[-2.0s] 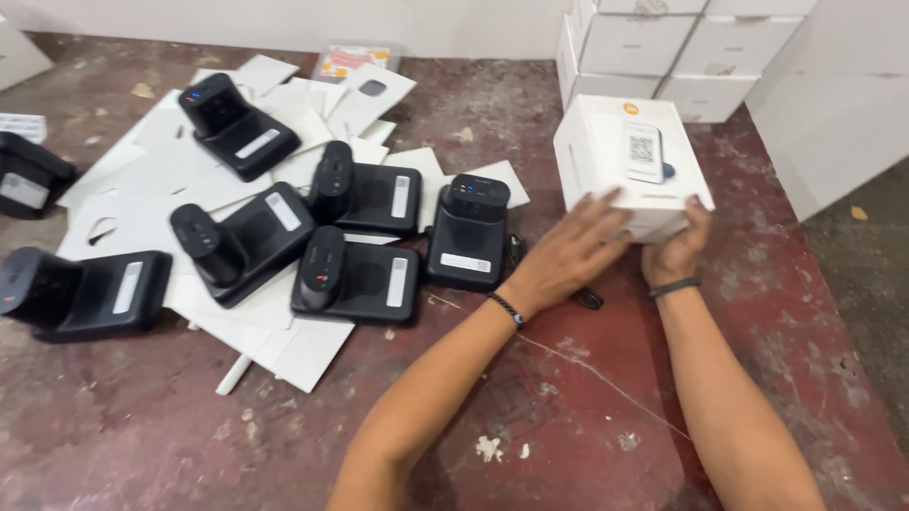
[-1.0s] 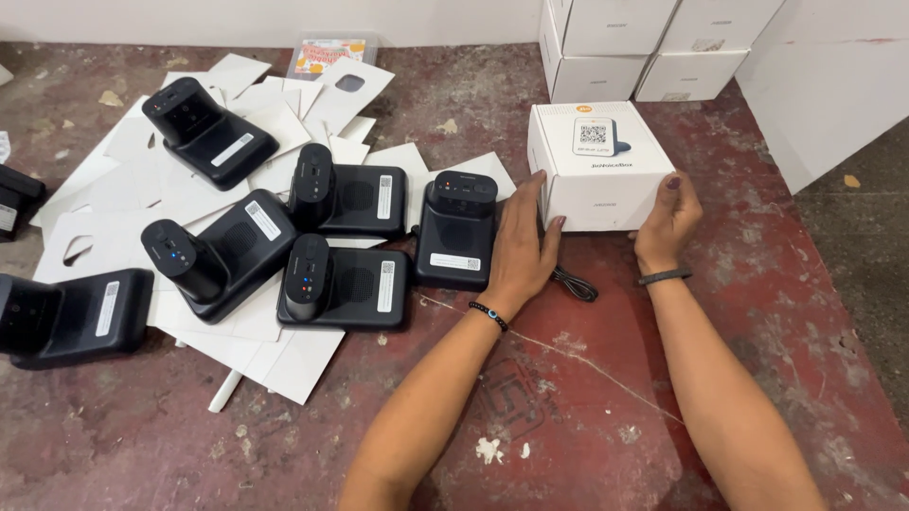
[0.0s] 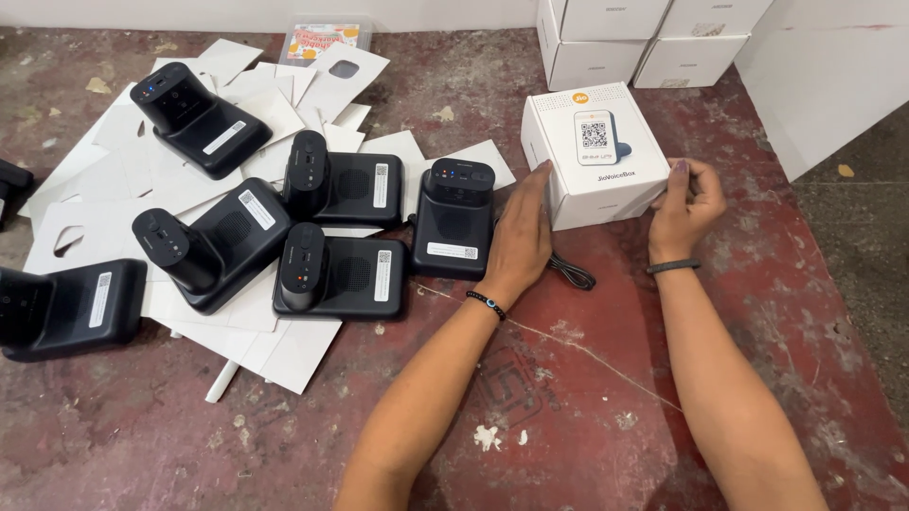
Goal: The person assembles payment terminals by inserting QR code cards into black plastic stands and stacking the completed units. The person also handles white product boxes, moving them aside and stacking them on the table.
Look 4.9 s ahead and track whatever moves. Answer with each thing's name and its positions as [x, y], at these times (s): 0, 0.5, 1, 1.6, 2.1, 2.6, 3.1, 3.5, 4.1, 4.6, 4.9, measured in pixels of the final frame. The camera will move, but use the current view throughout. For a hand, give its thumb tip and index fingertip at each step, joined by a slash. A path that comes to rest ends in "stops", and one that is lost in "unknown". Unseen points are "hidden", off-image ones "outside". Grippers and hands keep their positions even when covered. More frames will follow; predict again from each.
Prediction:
left hand: [542, 209]/[545, 163] [553, 210]/[545, 162] [553, 206]/[541, 163] [552, 205]/[539, 163] [552, 209]/[536, 165] [563, 220]/[535, 158] [556, 217]/[534, 158] stops
right hand: [683, 163]/[673, 165] [618, 187]/[660, 137] [596, 204]/[642, 148] [596, 200]/[644, 149] [595, 202]/[641, 151] [591, 215]/[646, 140] [591, 217]/[644, 144] [591, 216]/[646, 145] [593, 216]/[646, 144] [591, 217]/[644, 145] [598, 209]/[643, 147]

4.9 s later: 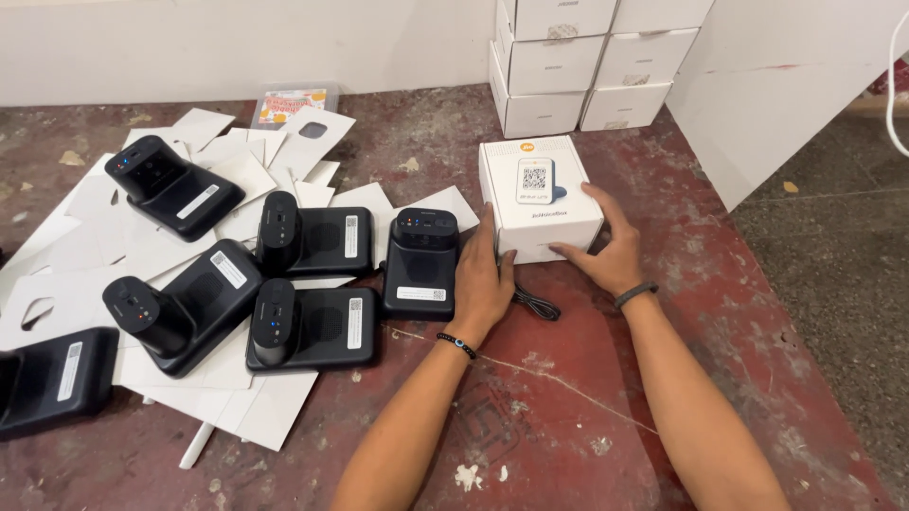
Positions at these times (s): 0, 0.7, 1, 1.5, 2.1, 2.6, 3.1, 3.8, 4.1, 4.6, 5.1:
white product box with QR picture: [538, 197] [561, 201] [548, 195] [551, 199] [552, 193] [553, 189] [565, 178] outside hidden hidden hidden
left hand: [511, 252]/[487, 204] [535, 259]/[501, 204] [524, 249]/[492, 201] [526, 253]/[495, 204] [522, 261]/[517, 209] [523, 256]/[511, 214] [532, 257]/[527, 225] outside outside outside outside
right hand: [551, 245]/[584, 186] [617, 224]/[634, 185] [565, 244]/[623, 174] [570, 242]/[623, 173] [561, 240]/[608, 175] [557, 244]/[611, 180] [564, 251]/[633, 186] outside unknown

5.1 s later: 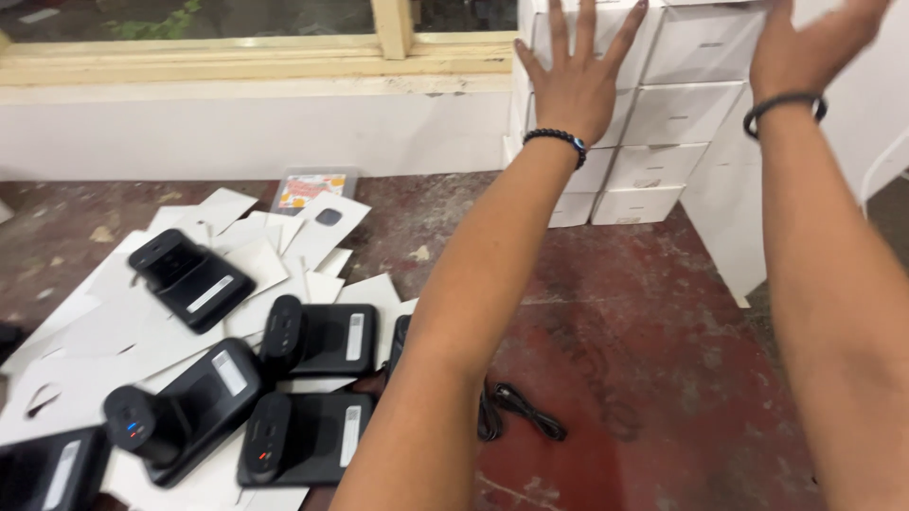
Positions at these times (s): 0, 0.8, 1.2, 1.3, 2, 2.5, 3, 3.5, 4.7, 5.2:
black QR payment terminal: [399, 341] [399, 341] [399, 341] [399, 341] [399, 341] [399, 341] [455, 395] [511, 350] [505, 306] [506, 310]
left hand: [577, 82]/[642, 3] [444, 278]/[436, 240] [282, 261]/[223, 236] [246, 262]/[178, 246] [276, 276]/[275, 277] [415, 311]/[403, 290] [484, 336]/[466, 307] [495, 284]/[475, 284] [482, 327]/[480, 303] [480, 326]/[480, 306]
right hand: outside [510, 322]/[515, 298] [512, 329]/[516, 307] [511, 328]/[515, 306] [514, 331]/[518, 307] [504, 341]/[505, 318] [501, 345]/[504, 319] [562, 335]/[541, 289] [538, 306]/[541, 296] [521, 323]/[543, 294]

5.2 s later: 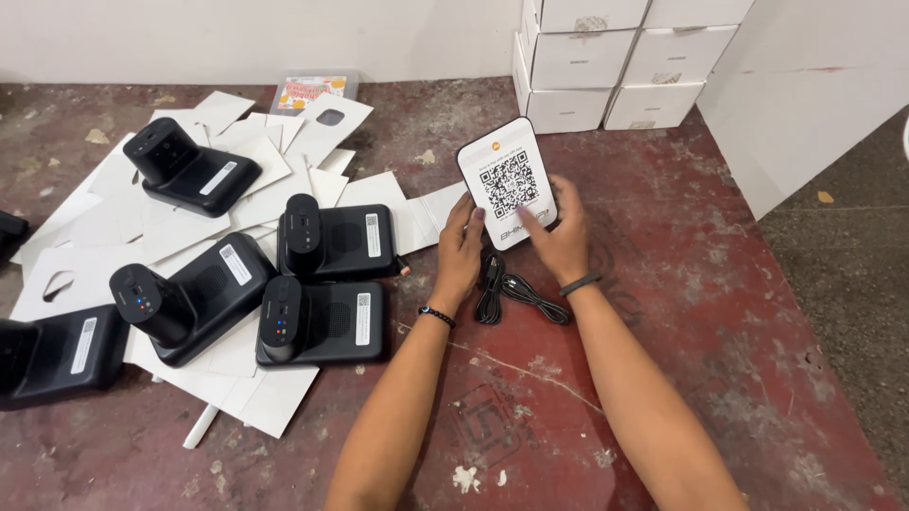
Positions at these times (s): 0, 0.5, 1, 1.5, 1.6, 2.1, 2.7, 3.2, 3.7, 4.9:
black QR payment terminal: [507, 185] [518, 192] [510, 189] [517, 190] [518, 188] [540, 189] [546, 184] [671, 129] [683, 119] [677, 110]
left hand: [481, 211]/[481, 195] [493, 223]/[488, 194] [501, 237]/[474, 188] [489, 237]/[475, 194] [490, 236]/[477, 193] [493, 238]/[499, 193] [497, 246]/[502, 197] [613, 209]/[620, 149] [621, 204]/[643, 162] [641, 197]/[644, 156]
right hand: [521, 208]/[544, 180] [496, 236]/[561, 162] [536, 202]/[557, 182] [545, 201]/[560, 184] [531, 211]/[554, 183] [517, 218]/[568, 164] [510, 235]/[574, 155] [620, 168]/[702, 112] [636, 166]/[706, 112] [668, 167]/[685, 134]

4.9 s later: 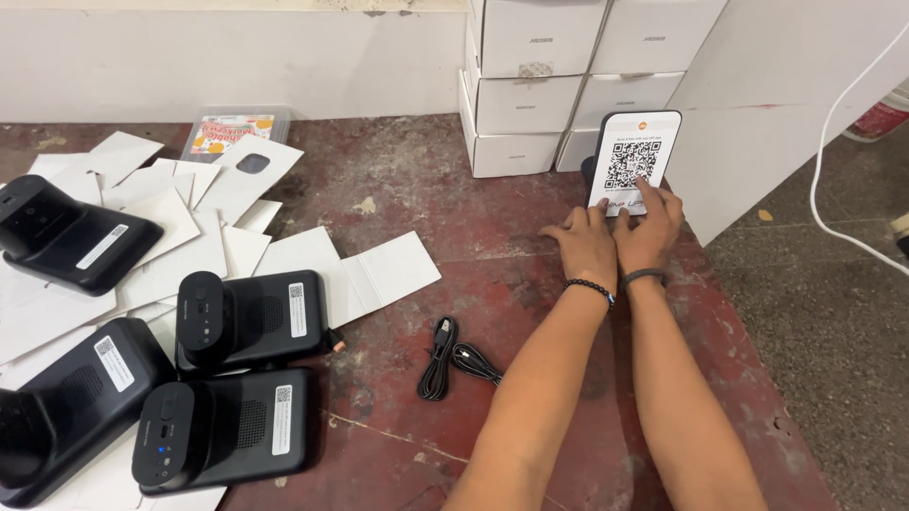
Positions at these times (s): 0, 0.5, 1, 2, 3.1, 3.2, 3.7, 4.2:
black QR payment terminal: [251, 318] [251, 318] [251, 318] [396, 299] [475, 254] [485, 253] [520, 260] [521, 261]
left hand: [599, 245]/[600, 201] [578, 259]/[577, 243] [511, 363]/[516, 339] [379, 295]/[359, 252] [425, 286]/[406, 244] [433, 281]/[421, 255] [481, 326]/[468, 304] [472, 310]/[459, 269]
right hand: [625, 213]/[640, 180] [631, 214]/[643, 183] [534, 258]/[546, 239] [442, 337]/[438, 260] [567, 245]/[489, 245] [575, 237]/[507, 245] [587, 239]/[562, 226] [571, 249]/[561, 235]

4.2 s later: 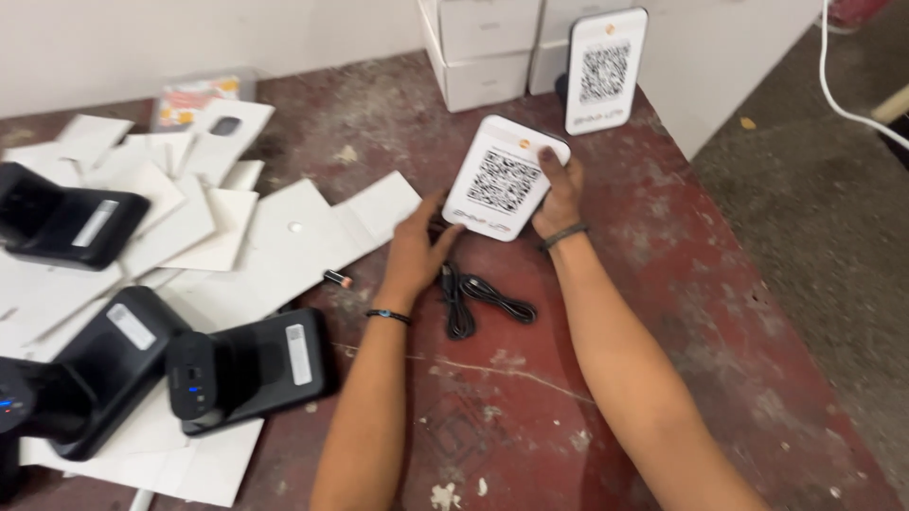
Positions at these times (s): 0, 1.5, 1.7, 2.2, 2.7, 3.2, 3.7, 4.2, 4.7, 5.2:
black QR payment terminal: [504, 179] [522, 127] [523, 127] [522, 119] [526, 103] [523, 91] [529, 87] [530, 97] stops
black QR payment terminal: [251, 372] [251, 372] [251, 372] [251, 372] [251, 372] [251, 372] [251, 372] [251, 372] [242, 390] [295, 307]
left hand: [463, 225]/[445, 189] [473, 253]/[469, 204] [477, 259]/[470, 207] [464, 251]/[469, 216] [466, 252]/[468, 219] [537, 194]/[513, 135] [505, 207]/[509, 180] [437, 292]/[426, 252] [328, 374]/[325, 326] [322, 270]/[307, 214]
right hand: [548, 155]/[538, 145] [530, 162]/[579, 115] [515, 162]/[528, 146] [507, 173]/[507, 155] [520, 180]/[514, 142] [503, 176]/[513, 132] [507, 183]/[505, 145] [477, 208]/[473, 191] [457, 228]/[452, 211] [458, 227]/[455, 209]

